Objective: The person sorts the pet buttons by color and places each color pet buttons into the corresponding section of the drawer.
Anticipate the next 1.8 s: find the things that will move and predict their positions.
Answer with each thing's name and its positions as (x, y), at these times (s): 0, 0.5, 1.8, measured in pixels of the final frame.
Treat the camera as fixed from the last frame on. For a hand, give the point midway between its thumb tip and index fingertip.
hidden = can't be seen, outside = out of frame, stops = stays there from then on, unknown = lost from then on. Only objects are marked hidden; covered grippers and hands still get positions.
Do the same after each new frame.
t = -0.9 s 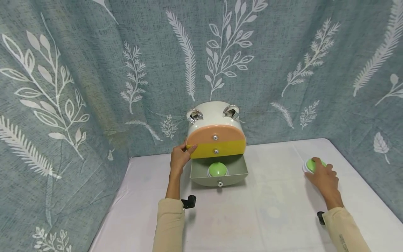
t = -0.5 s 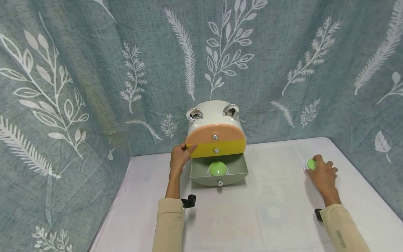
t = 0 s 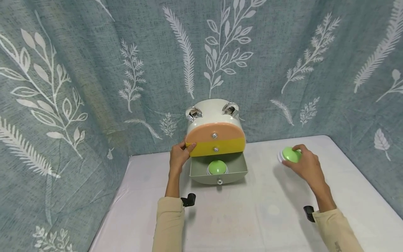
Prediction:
green pet button with white base: (290, 156) (240, 158) (228, 166)
right hand: (276, 155) (230, 158) unknown

